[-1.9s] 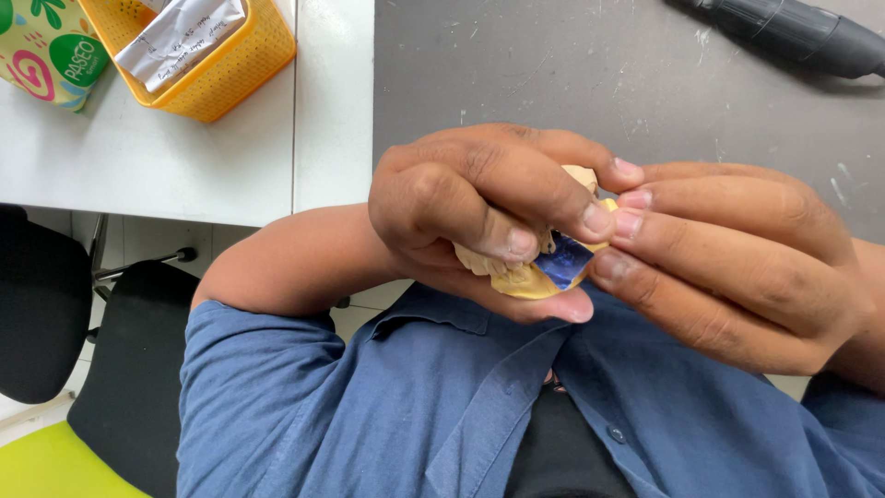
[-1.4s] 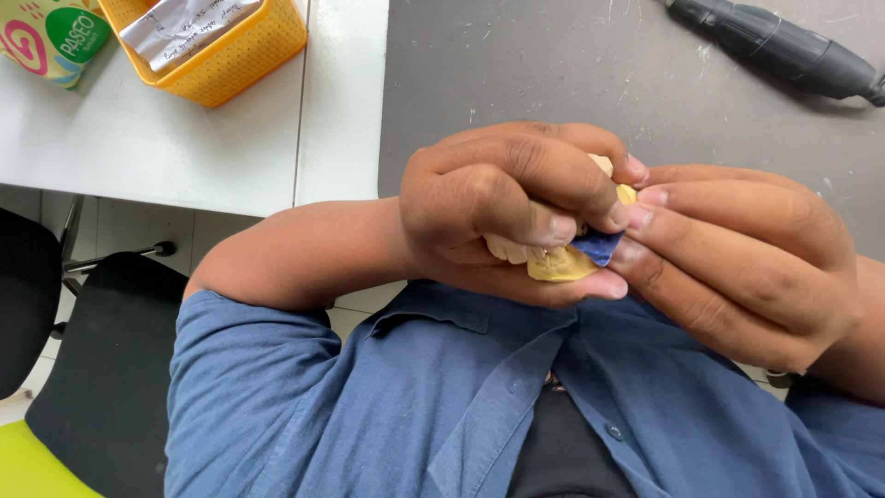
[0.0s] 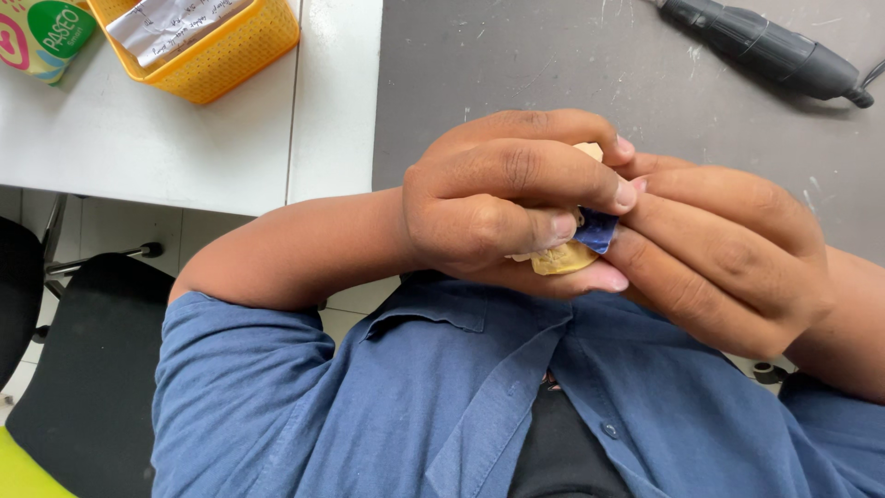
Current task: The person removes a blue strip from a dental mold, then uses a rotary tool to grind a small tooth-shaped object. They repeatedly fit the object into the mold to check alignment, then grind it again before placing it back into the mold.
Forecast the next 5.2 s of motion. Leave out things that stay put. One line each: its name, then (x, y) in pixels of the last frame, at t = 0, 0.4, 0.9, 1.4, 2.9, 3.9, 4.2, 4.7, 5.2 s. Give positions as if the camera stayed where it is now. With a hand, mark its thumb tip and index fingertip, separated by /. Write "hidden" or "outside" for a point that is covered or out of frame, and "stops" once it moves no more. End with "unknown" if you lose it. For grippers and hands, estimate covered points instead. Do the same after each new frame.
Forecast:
yellow dental mold: (573, 250) (582, 228) (575, 243) (577, 243) (637, 120) (600, 102) (589, 78) (592, 69) (573, 35)
beige dental mold: (559, 201) (543, 209) (553, 206) (557, 205) (527, 92) (518, 105) stops
blue paper strip: (596, 231) (591, 224) (594, 232) (595, 230) (561, 130) stops
small tooth crown: hidden hidden hidden hidden (643, 114) (607, 98) (600, 84) (607, 65) (652, 48)
left hand: (621, 287)/(554, 223) (615, 297)/(557, 216) (614, 297)/(555, 223) (620, 290)/(555, 223) (548, 35)/(535, 36) (570, 131)/(566, 106) (569, 101)/(574, 67) (600, 99)/(595, 52) (562, 54)/(548, 24)
right hand: (584, 241)/(611, 226) (597, 231)/(605, 222) (590, 254)/(606, 232) (585, 265)/(602, 232) (630, 130)/(643, 146) (631, 112)/(641, 103) (615, 106)/(629, 96) (601, 96)/(619, 92) (643, 61)/(663, 51)

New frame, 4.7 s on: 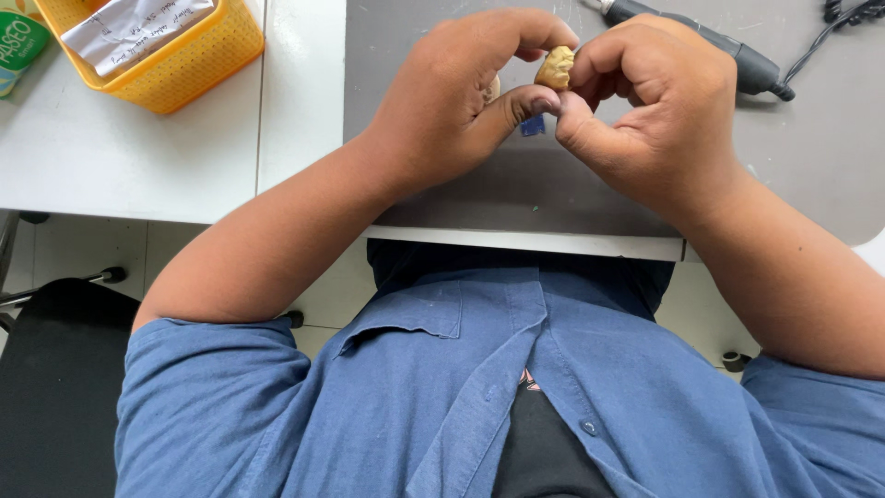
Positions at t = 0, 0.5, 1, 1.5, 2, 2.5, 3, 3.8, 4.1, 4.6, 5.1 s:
yellow dental mold: (555, 69) (536, 44) (534, 25) stops
small tooth crown: (568, 66) (606, 51) (608, 70) (588, 113) (569, 82) (575, 83) (579, 70) (585, 82) (593, 97) (596, 110) (595, 108)
black rotary tool: (698, 44) (698, 44) (698, 44) (698, 44) (678, 44) (678, 10) (689, 39) (751, 56) (657, 96) (650, 98) (646, 99)
left hand: (564, 97)/(556, 52) (527, 61)/(512, 35) (549, 96)/(551, 59) (573, 124)/(577, 103) (557, 100)/(564, 81) (566, 103)/(567, 83) (574, 86)/(574, 72) (575, 97)/(588, 75) (581, 113)/(582, 88) (592, 123)/(591, 92) (591, 120)/(591, 93)
right hand: (565, 97)/(580, 93) (599, 63)/(616, 54) (610, 78)/(619, 67) (595, 122)/(601, 116) (640, 70)/(673, 26) (702, 48)/(677, 46) (656, 66)/(671, 65) (638, 100)/(720, 90) (571, 138)/(655, 107) (561, 145)/(655, 101) (554, 145)/(652, 109)

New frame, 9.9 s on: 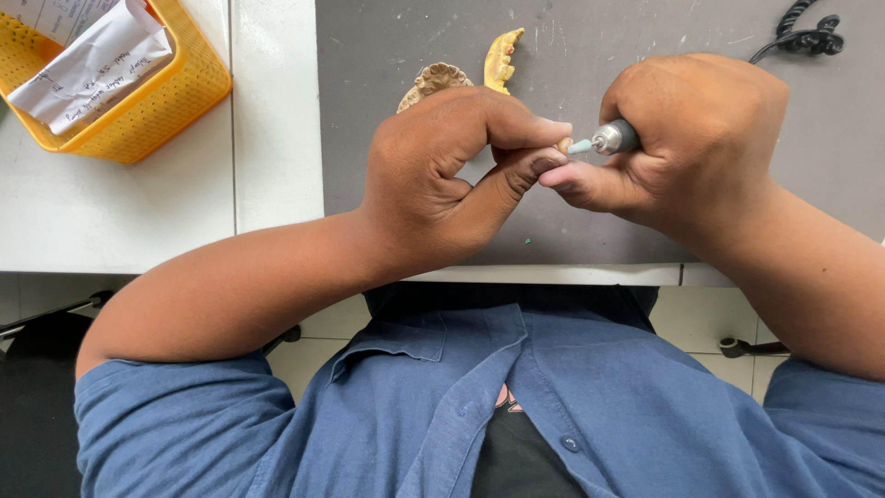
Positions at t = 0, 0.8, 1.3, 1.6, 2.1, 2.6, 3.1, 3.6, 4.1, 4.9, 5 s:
left hand: (558, 159)/(548, 143) (553, 161)/(558, 142) (553, 159)/(558, 141) (556, 162)/(562, 143) (554, 162)/(559, 144) (556, 161)/(561, 142) (551, 164)/(561, 146) (553, 163)/(557, 145) (555, 169)/(549, 154) (546, 158)/(560, 161) (541, 152)/(558, 158)

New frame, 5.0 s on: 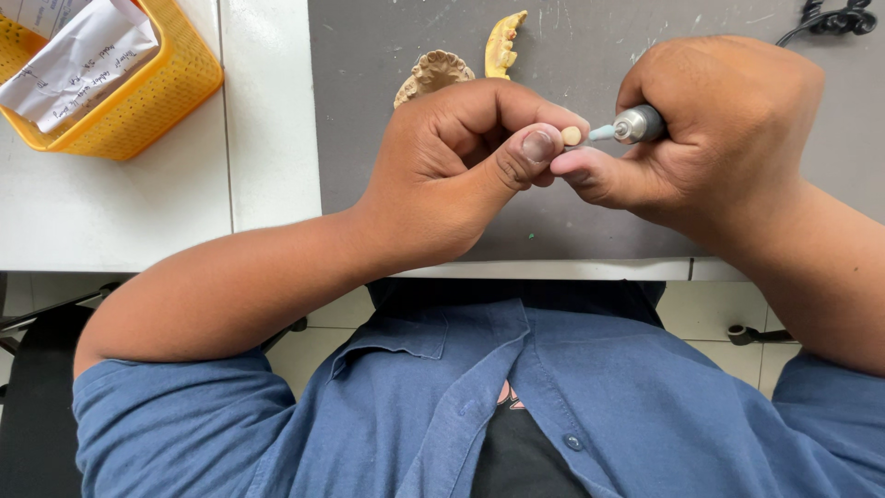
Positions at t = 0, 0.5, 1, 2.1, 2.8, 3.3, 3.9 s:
small tooth crown: (571, 136) (568, 123) (573, 140) (581, 146) (582, 147) (574, 140) (554, 145)
black rotary tool: (640, 125) (662, 170) (666, 189) (679, 190) (693, 173) (679, 166) (654, 30)
left hand: (542, 143)/(561, 148) (543, 123)/(562, 142) (549, 140)/(560, 160) (561, 162)/(561, 158) (567, 169)/(555, 157) (562, 159)/(555, 157) (531, 155)/(538, 158)
right hand: (554, 167)/(649, 127) (581, 133)/(594, 103) (563, 159)/(596, 126) (593, 137)/(598, 126) (593, 139)/(605, 128) (577, 148)/(602, 121) (648, 50)/(654, 23)

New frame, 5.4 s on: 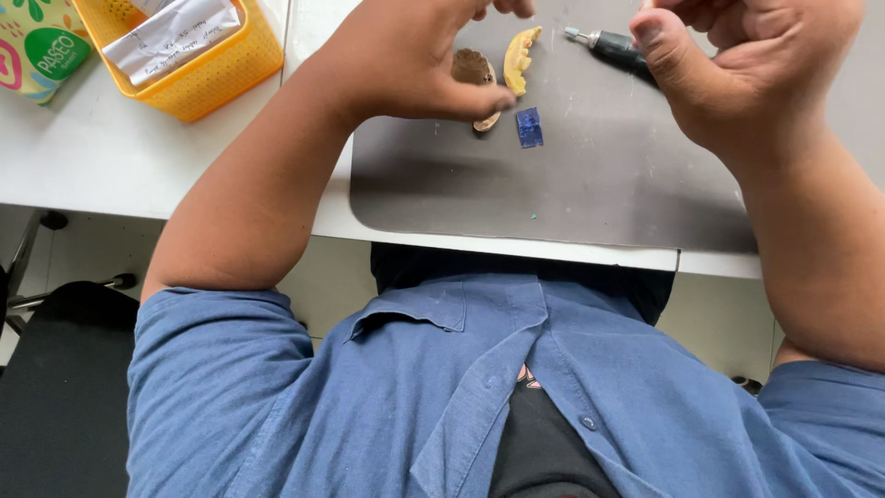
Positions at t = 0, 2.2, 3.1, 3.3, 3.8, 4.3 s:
yellow dental mold: (517, 61) (534, 29) (574, 68) (574, 73) (553, 20) (539, 47)
beige dental mold: (470, 77) (470, 77) (470, 77) (470, 77) (470, 77) (508, 128)
small tooth crown: (647, 6) (621, 38) (596, 70) (591, 70) (566, 43) (542, 17)
left hand: (492, 112)/(512, 18) (509, 18)/(523, 26) (559, 92)/(587, 4) (557, 100)/(579, 17) (513, 11)/(534, 13) (509, 26)/(543, 7)
right hand: (658, 42)/(674, 33) (632, 65)/(633, 64) (609, 73)/(601, 63) (603, 73)/(596, 73) (560, 117)/(564, 53) (496, 156)/(510, 85)

